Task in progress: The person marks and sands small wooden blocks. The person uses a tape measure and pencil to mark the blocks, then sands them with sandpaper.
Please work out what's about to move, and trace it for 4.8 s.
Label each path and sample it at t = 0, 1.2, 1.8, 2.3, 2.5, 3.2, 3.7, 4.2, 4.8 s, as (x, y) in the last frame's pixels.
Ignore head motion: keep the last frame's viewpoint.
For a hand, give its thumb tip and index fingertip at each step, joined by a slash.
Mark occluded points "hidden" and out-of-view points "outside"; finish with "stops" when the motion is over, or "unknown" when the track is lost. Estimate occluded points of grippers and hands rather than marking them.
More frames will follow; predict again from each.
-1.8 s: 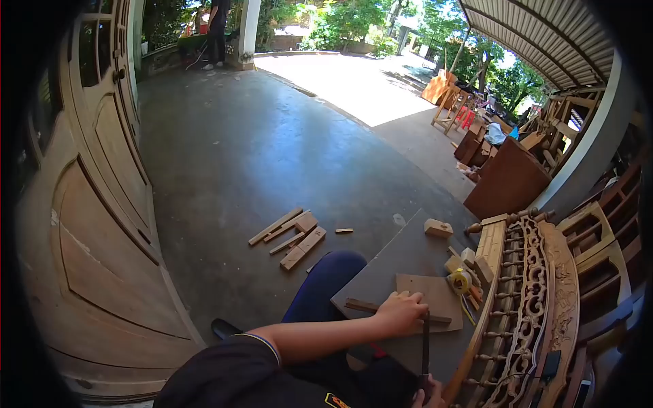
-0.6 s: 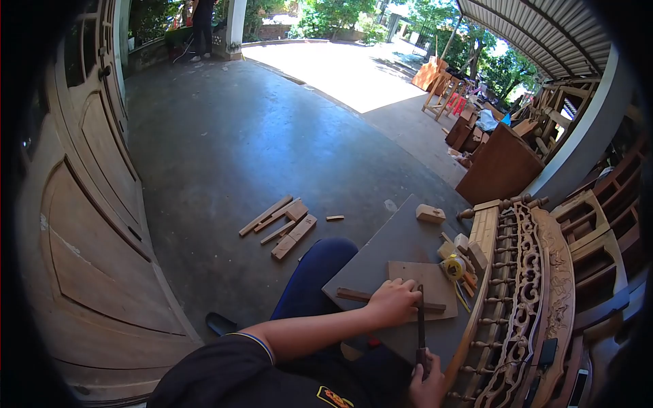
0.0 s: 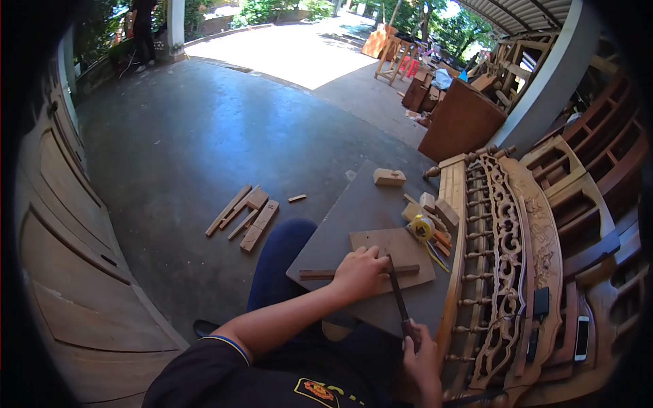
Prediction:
narrow hand saw with red handle: (402, 309) (398, 302) (398, 305) (398, 314) (393, 284) (392, 278) (394, 290) (396, 305) (396, 306)
right hand: (404, 332)/(408, 316) (403, 333)/(409, 316) (403, 336)/(408, 319) (402, 342)/(408, 324) (398, 311)/(403, 294) (394, 305)/(400, 289) (398, 317)/(404, 300) (397, 333)/(403, 314) (399, 335)/(405, 316)

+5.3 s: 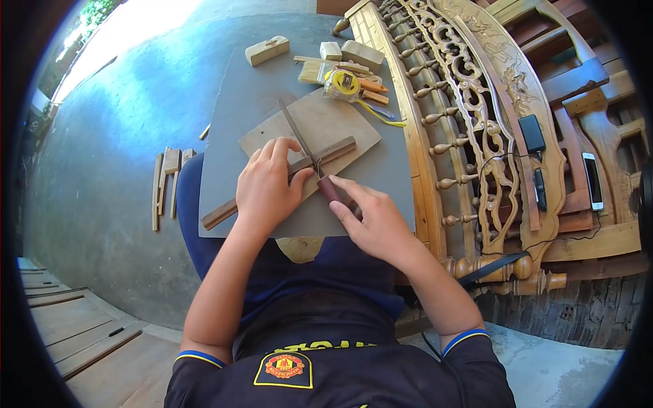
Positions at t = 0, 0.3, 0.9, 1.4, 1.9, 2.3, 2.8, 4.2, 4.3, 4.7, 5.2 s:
blue and white pen: (377, 110) (377, 110) (398, 117) (412, 170) (385, 167) (371, 150) (366, 132) stops
right hand: (335, 205)/(335, 177) (370, 136)/(370, 130) (407, 119)/(409, 113) (427, 133)/(411, 162) (342, 146)/(350, 143) (326, 136)/(344, 152) (324, 134)/(346, 143) (328, 134)/(348, 141) stops

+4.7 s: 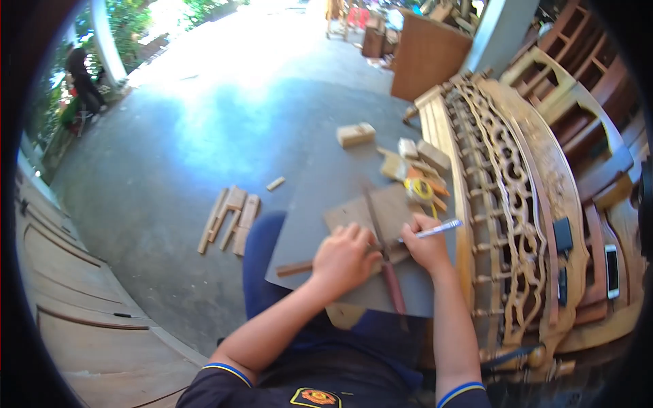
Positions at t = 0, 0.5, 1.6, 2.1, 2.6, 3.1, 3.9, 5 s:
blue and white pen: (431, 232) (428, 233) (434, 241) (434, 241) (439, 238) (437, 237) (438, 236) (393, 258)
left hand: (376, 255)/(369, 243) (377, 255)/(369, 243) (377, 255)/(370, 243) (377, 255)/(370, 244) (375, 254)/(370, 243) (375, 254)/(369, 242) (375, 254)/(370, 243) (339, 274)/(345, 255)
right hand: (402, 227)/(415, 236) (400, 227)/(414, 236) (409, 226)/(420, 238) (411, 225)/(421, 237) (408, 221)/(419, 240) (409, 222)/(419, 240) (412, 221)/(422, 238) (359, 247)/(373, 255)

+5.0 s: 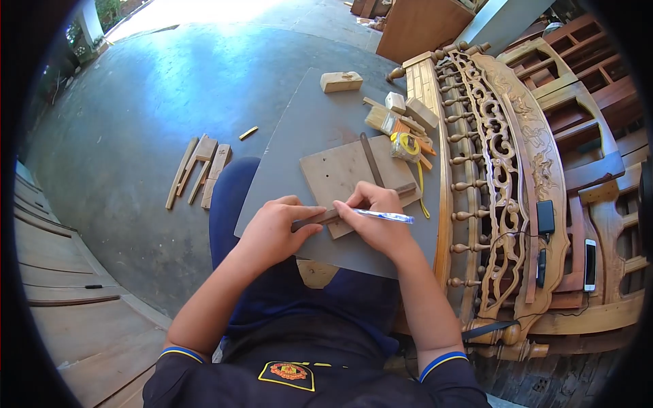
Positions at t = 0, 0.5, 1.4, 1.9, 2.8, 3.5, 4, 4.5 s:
narrow hand saw with red handle: (380, 186) (380, 186) (380, 186) (380, 186) (380, 186) (364, 196) (387, 243) (377, 224)
long dark wooden strip: (340, 212) (340, 211) (342, 211) (343, 209) (337, 202) (326, 200) stops
blue and white pen: (377, 214) (379, 208) (384, 202) (403, 203) (403, 166) stops
left hand: (316, 230)/(323, 208) (318, 228)/(327, 208) (318, 228)/(327, 207) (314, 226)/(321, 206) (363, 204)/(359, 194) (359, 199)/(350, 183) stops
right hand: (340, 199)/(355, 209) (342, 194)/(356, 210) (349, 190)/(364, 206) (373, 181)/(384, 198) (416, 180)/(418, 167) (381, 236)/(381, 203) (402, 278)/(402, 247) (394, 262)/(393, 231)

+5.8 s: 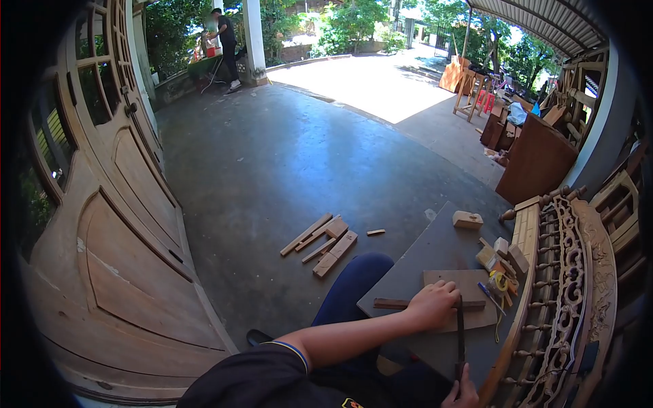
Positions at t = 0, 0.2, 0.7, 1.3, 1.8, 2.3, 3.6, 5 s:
narrow hand saw with red handle: (460, 352) (466, 352) (465, 351) (471, 345) (461, 341) (462, 324) (460, 339) (460, 322)
right hand: (457, 381)/(467, 360) (462, 383)/(472, 362) (467, 381)/(473, 362) (472, 376)/(479, 357) (460, 368)/(470, 345) (456, 357)/(468, 333) (451, 374)/(467, 349) (454, 359)/(467, 332)

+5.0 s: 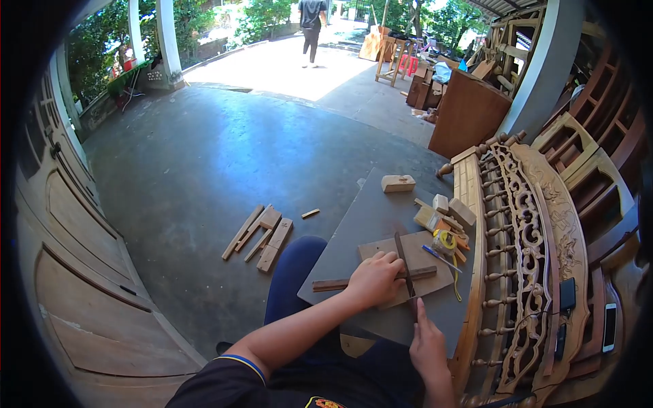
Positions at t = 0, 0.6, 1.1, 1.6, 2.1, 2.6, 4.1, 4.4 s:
narrow hand saw with red handle: (411, 292) (414, 303) (413, 303) (413, 301) (412, 295) (413, 298) (414, 303) (420, 318)
right hand: (417, 330)/(422, 300) (421, 341)/(424, 313) (421, 340)/(425, 310) (421, 338)/(425, 310) (419, 331)/(423, 302) (421, 337)/(427, 308) (420, 340)/(426, 312) (423, 353)/(431, 324)

